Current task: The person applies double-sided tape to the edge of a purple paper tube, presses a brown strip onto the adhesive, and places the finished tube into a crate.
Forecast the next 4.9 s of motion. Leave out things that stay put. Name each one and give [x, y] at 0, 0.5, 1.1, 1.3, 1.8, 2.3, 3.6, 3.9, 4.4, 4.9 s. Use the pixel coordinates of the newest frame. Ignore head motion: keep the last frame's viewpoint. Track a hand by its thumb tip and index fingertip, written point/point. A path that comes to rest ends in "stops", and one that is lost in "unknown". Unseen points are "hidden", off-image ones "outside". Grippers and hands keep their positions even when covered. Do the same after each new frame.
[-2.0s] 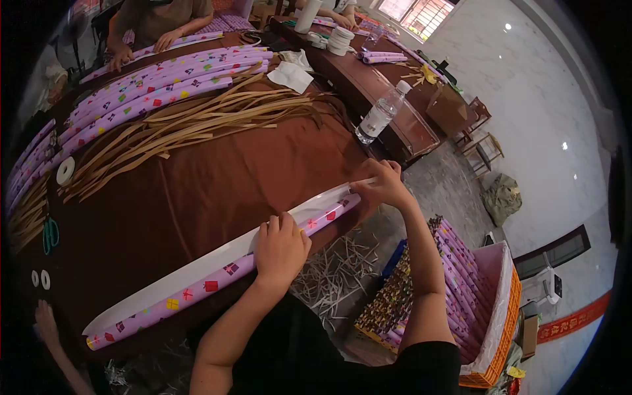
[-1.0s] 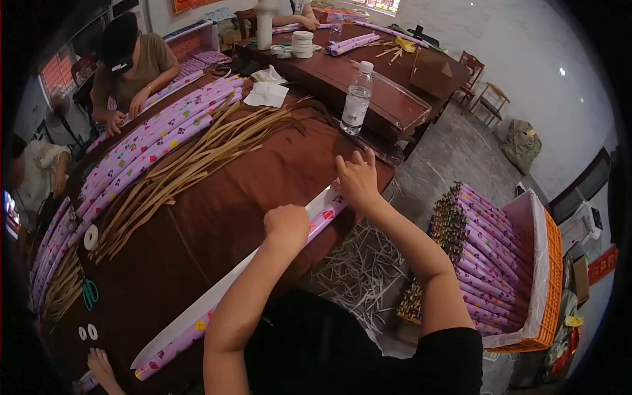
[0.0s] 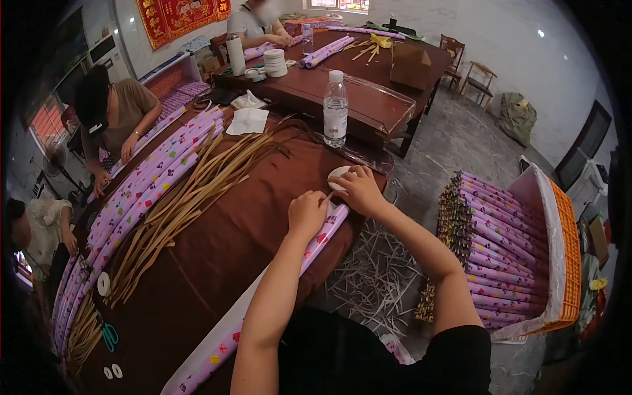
purple patterned paper tube: [252, 298] [252, 297] [249, 301] [253, 299] [243, 323] [220, 338] [214, 341] [218, 337] [222, 334] [234, 326]
left hand: [326, 200]/[323, 200] [325, 203]/[322, 199] [325, 200]/[323, 199] [326, 200]/[323, 197] [310, 177]/[313, 188] [290, 327]/[264, 308] [253, 331]/[232, 318] [255, 332]/[234, 320] [253, 334]/[234, 320] [253, 337]/[231, 320]
right hand: [337, 195]/[331, 181] [336, 200]/[334, 196] [338, 199]/[335, 196] [335, 199]/[329, 194] [327, 210]/[324, 197] [318, 245]/[308, 234] unknown

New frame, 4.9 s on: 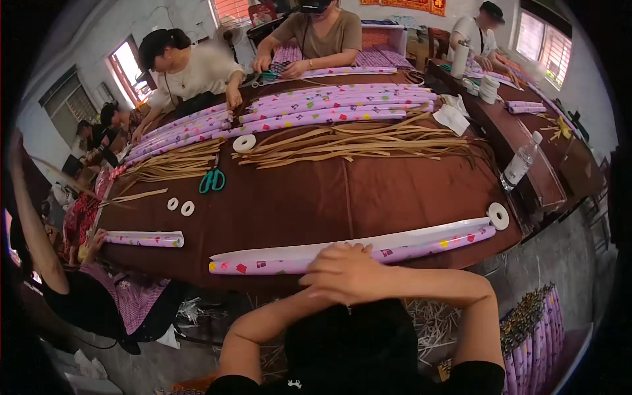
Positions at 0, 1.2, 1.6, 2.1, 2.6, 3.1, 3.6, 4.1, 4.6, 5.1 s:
purple patterned paper tube: [369, 252] [331, 249] [322, 249] [316, 260] [316, 257] [319, 260] [335, 255] stops
left hand: [375, 271]/[372, 245] [363, 257]/[362, 242] [363, 263]/[362, 247] [303, 264]/[291, 253] [296, 266]/[291, 255] [291, 265]/[286, 254] [218, 253]/[196, 237] [218, 256]/[202, 241] stops
right hand: [314, 296]/[306, 280] [338, 251]/[337, 243] [283, 258]/[271, 258] [287, 250]/[275, 252] [246, 253]/[240, 255] [229, 253]/[221, 253] [226, 255]/[220, 252] [218, 254]/[217, 249] [222, 255]/[223, 250] [221, 254]/[225, 252]

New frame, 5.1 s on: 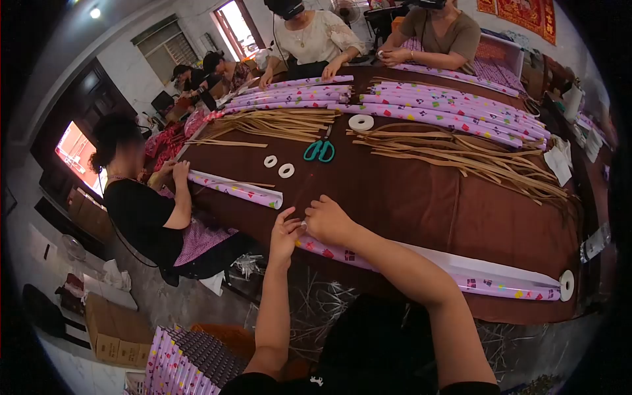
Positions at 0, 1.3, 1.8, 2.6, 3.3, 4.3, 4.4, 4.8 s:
purple patterned paper tube: [425, 265] [409, 261] [421, 270] [468, 278] [474, 278] [481, 279] stops
white tape backing strip: hidden [367, 199] [438, 191] hidden hidden hidden hidden hidden
left hand: [305, 230]/[293, 208] [403, 272]/[404, 263] [407, 282]/[411, 267] stops
right hand: [310, 228]/[315, 227] [354, 162]/[355, 166] [409, 71]/[405, 87] unknown

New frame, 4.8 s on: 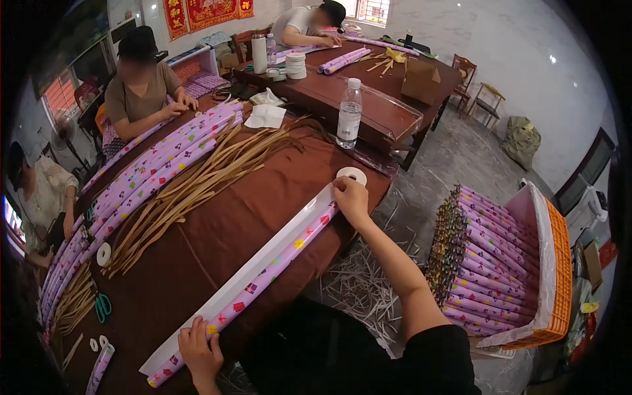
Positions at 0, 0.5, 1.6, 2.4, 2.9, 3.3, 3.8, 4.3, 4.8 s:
purple patterned paper tube: [255, 279] [249, 281] [227, 308] [214, 319] [215, 317] [208, 321] [210, 323] [205, 326] [216, 314]
white double-sided tape roll: [351, 178] [358, 178] [347, 163] stops
brown paper strip: hidden hidden hidden hidden [258, 216] [206, 325] [192, 316] [186, 312] [185, 319]
brown paper strip: hidden hidden hidden hidden [215, 253] [221, 267] [245, 240] [193, 213] [168, 234]
right hand: [335, 186]/[335, 182] [333, 189]/[330, 186] [231, 188]/[228, 184] [206, 171]/[202, 168] [201, 233]/[197, 229] [257, 354]/[237, 340] [250, 247]/[253, 238] [181, 229]/[179, 217] [162, 295]/[164, 296]

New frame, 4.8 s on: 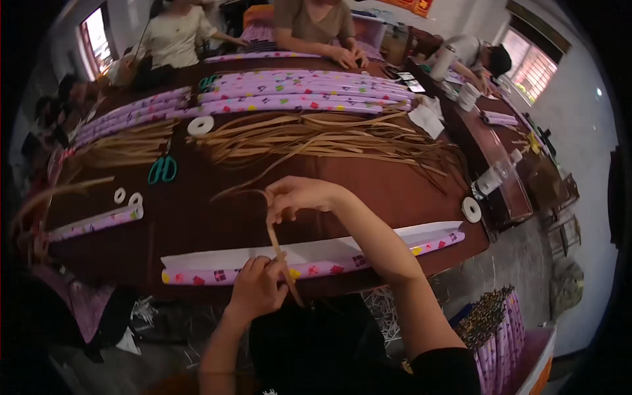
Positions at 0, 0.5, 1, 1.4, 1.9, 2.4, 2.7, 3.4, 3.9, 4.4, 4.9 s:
purple patterned paper tube: [314, 264] [343, 252] [344, 260] [344, 254] [344, 247] [299, 268] [290, 271] stops
brown paper strip: [278, 249] [294, 302] [306, 304] [311, 293] [277, 268] [265, 267] [266, 269] [258, 275] [267, 259] [265, 263] [254, 273]
left hand: [287, 284]/[291, 259] [296, 295]/[287, 261] [293, 282]/[291, 261] [285, 276]/[284, 266] [298, 294]/[286, 267] [300, 295]/[284, 262] [266, 287]/[257, 279] [192, 273]/[188, 272] [165, 270]/[163, 272] [164, 266]/[161, 266] [146, 286]/[141, 283]
right hand: [271, 211]/[270, 212] [308, 308]/[305, 306] [314, 313]/[314, 316] [279, 277]/[291, 257] [273, 261]/[270, 262] [225, 233]/[230, 251] [230, 233]/[244, 250] [228, 274]/[227, 284] [225, 262]/[222, 271] [228, 262]/[236, 261] [230, 268]/[232, 261]

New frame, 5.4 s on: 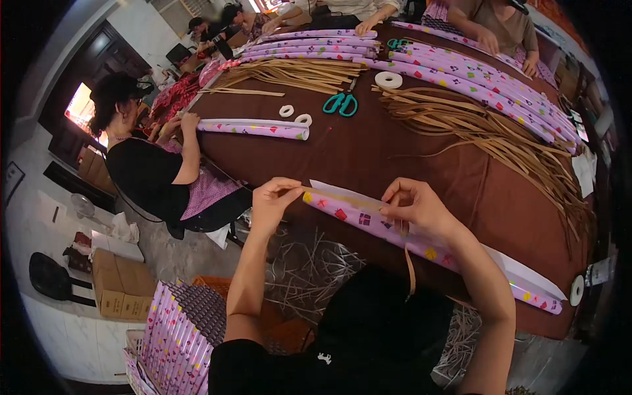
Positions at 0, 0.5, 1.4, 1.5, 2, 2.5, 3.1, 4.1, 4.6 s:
brown paper strip: [403, 229] [412, 238] [412, 241] [413, 244] [412, 246] [411, 246] [410, 247] [435, 232] [439, 230]
left hand: [298, 192]/[297, 183] [311, 186]/[311, 183] [314, 182]/[309, 174] [315, 181]/[309, 173] [315, 181]/[311, 172] [321, 181]/[321, 176] [371, 222]/[371, 207] stops
right hand: [384, 213]/[388, 206] [382, 210]/[384, 207] [385, 209]/[379, 204] [385, 209]/[379, 203] [387, 209]/[381, 204] [386, 210]/[380, 206] [389, 208]/[383, 196] [499, 264]/[514, 250] [494, 256]/[510, 244]

